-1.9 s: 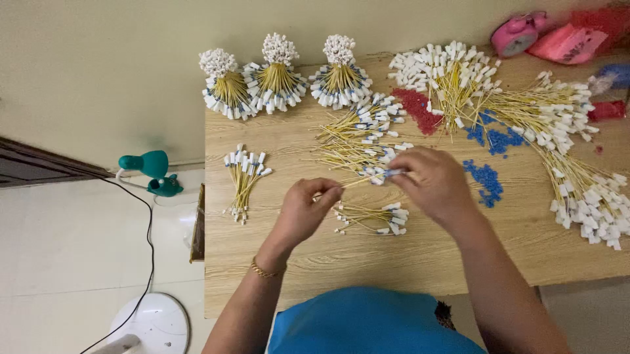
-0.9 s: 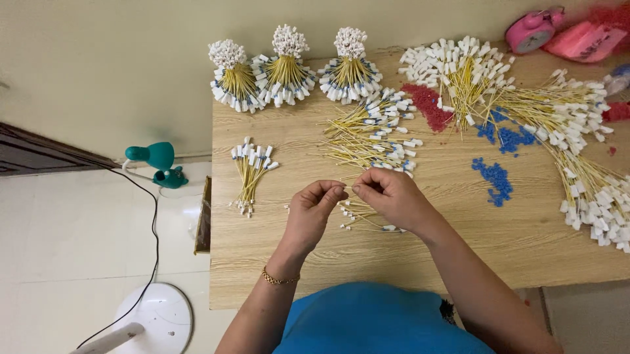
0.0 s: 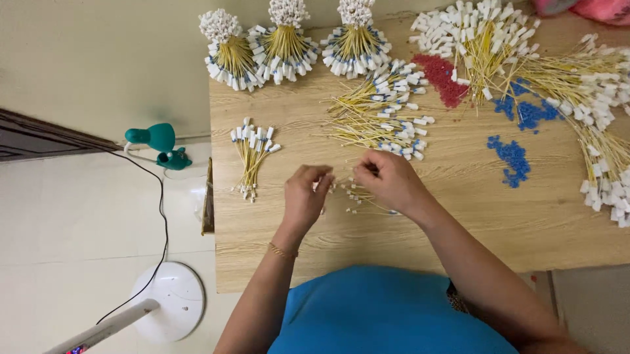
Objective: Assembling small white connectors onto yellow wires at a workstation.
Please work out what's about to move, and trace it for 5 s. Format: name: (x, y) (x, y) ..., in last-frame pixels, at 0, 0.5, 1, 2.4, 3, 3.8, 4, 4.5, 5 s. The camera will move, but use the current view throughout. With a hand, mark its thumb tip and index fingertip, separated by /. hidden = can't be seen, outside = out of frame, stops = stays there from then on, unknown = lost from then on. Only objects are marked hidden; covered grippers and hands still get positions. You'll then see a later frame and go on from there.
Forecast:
yellow wire with white and blue end: (370, 172) (376, 175) (373, 177) (374, 179) (376, 191) hidden hidden hidden hidden
yellow wire with white and blue end: hidden hidden hidden hidden hidden (369, 156) (368, 170) (367, 182) (374, 177)
small white connector: hidden hidden (343, 175) (352, 178) (355, 191) hidden hidden hidden hidden
left hand: (332, 176)/(330, 170) (330, 189)/(327, 186) (340, 181)/(340, 173) (347, 182)/(349, 173) (352, 196)/(353, 194) (370, 170)/(361, 152) (359, 175)/(359, 173) (349, 185)/(351, 190) (336, 179)/(343, 179)
right hand: (355, 173)/(362, 175) (363, 178)/(367, 183) (358, 178)/(364, 181) (360, 184)/(367, 182) (362, 190)/(368, 191) (382, 166)/(378, 154) (382, 174)/(376, 160) (355, 187)/(358, 178) (361, 179)/(362, 179)

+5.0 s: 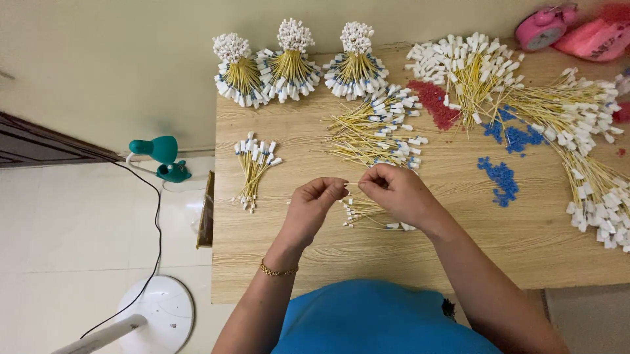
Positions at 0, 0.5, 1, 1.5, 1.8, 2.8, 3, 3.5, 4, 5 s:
yellow wire with white and blue end: (374, 184) (373, 184) (367, 187) (372, 190) (373, 192) (378, 194) (378, 194) (376, 196) (374, 207) hidden
small white connector: hidden hidden hidden hidden hidden (348, 192) (348, 192) (352, 194) (353, 205) hidden
left hand: (339, 185)/(345, 186) (343, 187)/(346, 185) (333, 187)/(338, 187) (330, 195)/(322, 189) (323, 189)/(318, 189) (343, 197)/(344, 190) (343, 197)/(344, 190) (347, 199)/(348, 193) (350, 208)/(351, 205) (369, 186)/(365, 163)
right hand: (362, 185)/(363, 186) (360, 187)/(361, 188) (352, 188)/(354, 188) (360, 192)/(363, 194) (360, 194)/(363, 196) (362, 198)/(367, 198) (362, 198)/(367, 197) (360, 198)/(366, 196) (360, 205)/(365, 206) (394, 173)/(394, 173)

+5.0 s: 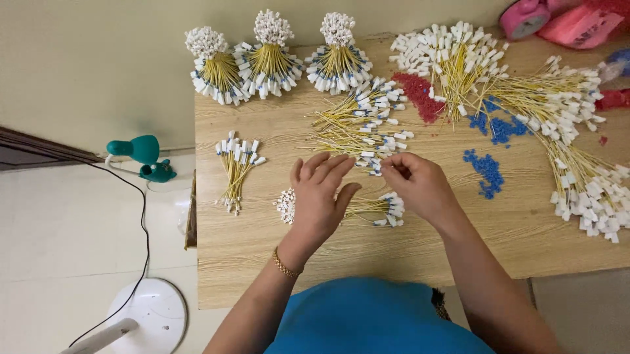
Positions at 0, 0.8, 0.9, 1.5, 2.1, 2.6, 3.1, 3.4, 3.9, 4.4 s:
yellow wire with white and blue end: (366, 162) (356, 188) (360, 188) (369, 188) (363, 201) (362, 201) (366, 196) (368, 188) stops
small white connector: hidden hidden hidden hidden hidden hidden hidden (320, 181) (333, 185) (339, 187)
left hand: (358, 185)/(352, 161) (344, 192)/(346, 194) (344, 192)/(346, 194) (334, 188)/(340, 189) (336, 203)/(337, 206) (305, 187)/(299, 188) (303, 192)/(301, 192) (316, 184)/(316, 180) (324, 187)/(333, 179) (330, 190)/(338, 182)
right hand: (383, 170)/(384, 169) (358, 187)/(361, 177) (354, 194)/(356, 187) (357, 191)/(359, 190) (351, 203)/(354, 204) (351, 205)/(352, 204) (353, 199)/(355, 202) (353, 192)/(355, 195) stops

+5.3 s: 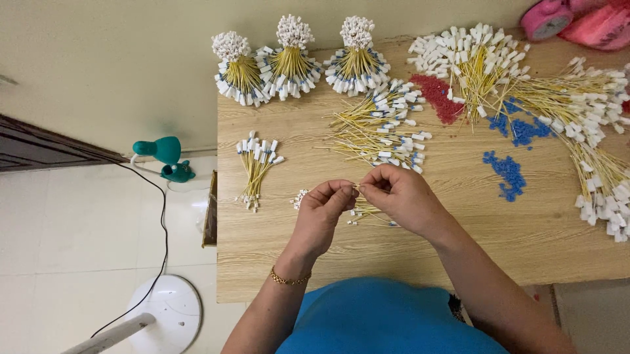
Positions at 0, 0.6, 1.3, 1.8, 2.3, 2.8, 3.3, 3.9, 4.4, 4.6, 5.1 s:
yellow wire with white and blue end: (377, 187) (378, 188) (378, 192) (376, 193) (377, 193) (373, 194) (378, 215) (379, 228) stops
yellow wire with white and blue end: hidden hidden hidden hidden hidden hidden hidden (369, 161) (378, 177) (373, 178) (383, 180)
left hand: (347, 190)/(352, 188) (339, 186)/(347, 181) (345, 191)/(351, 187) (346, 191)/(352, 187) (350, 195)/(355, 192) (348, 195)/(352, 192) (348, 213)/(349, 210) (351, 194)/(345, 179) (354, 188)/(353, 188) (343, 187)/(346, 192) (341, 185)/(349, 183)
right hand: (363, 188)/(365, 190) (363, 191)/(366, 194) (362, 195)/(367, 194) (359, 196)/(365, 196) (362, 193)/(363, 196) (357, 195)/(362, 199) (400, 168)/(401, 168) (383, 162)/(385, 156) (414, 174)/(408, 170) (409, 168)/(410, 154) (370, 179)/(372, 179)

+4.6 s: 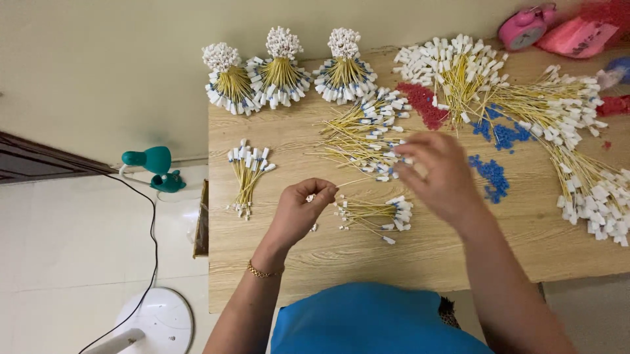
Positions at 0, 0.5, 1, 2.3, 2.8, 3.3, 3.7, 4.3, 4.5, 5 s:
yellow wire with white and blue end: (362, 180) (371, 181) (364, 186) (367, 189) (370, 205) (371, 207) (373, 200) stops
left hand: (333, 190)/(336, 194) (331, 187)/(339, 185) (333, 187)/(338, 187) (339, 192)/(339, 190) (332, 208)/(337, 205) (322, 202)/(316, 198) (316, 200)/(312, 199) (340, 205)/(338, 195) (343, 205)/(342, 195) (338, 201)/(343, 190)
right hand: (395, 169)/(396, 155) (358, 181)/(361, 181) (352, 189)/(352, 187) (354, 191)/(355, 193) (359, 209)/(362, 209) (358, 210)/(360, 212) (360, 203)/(362, 206) (358, 199)/(363, 201) stops

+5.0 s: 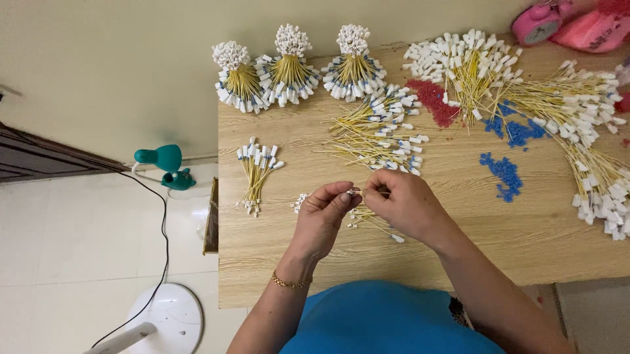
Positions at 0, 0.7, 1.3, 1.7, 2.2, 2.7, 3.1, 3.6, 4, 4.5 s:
yellow wire with white and blue end: (380, 192) (381, 188) (380, 191) (380, 190) (381, 192) (380, 193) (378, 194) (379, 208) hidden hidden
yellow wire with white and blue end: hidden hidden hidden hidden hidden hidden hidden hidden (373, 177) (380, 189)
small white connector: (350, 192) (350, 190) (354, 191) (352, 189) (353, 191) (355, 193) (356, 194) (358, 207) hidden hidden
left hand: (344, 197)/(349, 186) (342, 193)/(346, 185) (348, 193)/(353, 193) (343, 191)/(349, 187) (344, 193)/(350, 187) (348, 196)/(353, 189) (350, 196)/(353, 190) (354, 211)/(356, 209) (346, 209)/(346, 202) (381, 194)/(379, 188)
right hand: (366, 195)/(370, 197) (366, 192)/(371, 191) (364, 194)/(368, 195) (365, 193)/(369, 194) (365, 195)/(371, 193) (366, 195)/(371, 193) (364, 195)/(367, 197) (369, 205)/(377, 208) (386, 186)/(388, 179) (395, 195)/(395, 183)

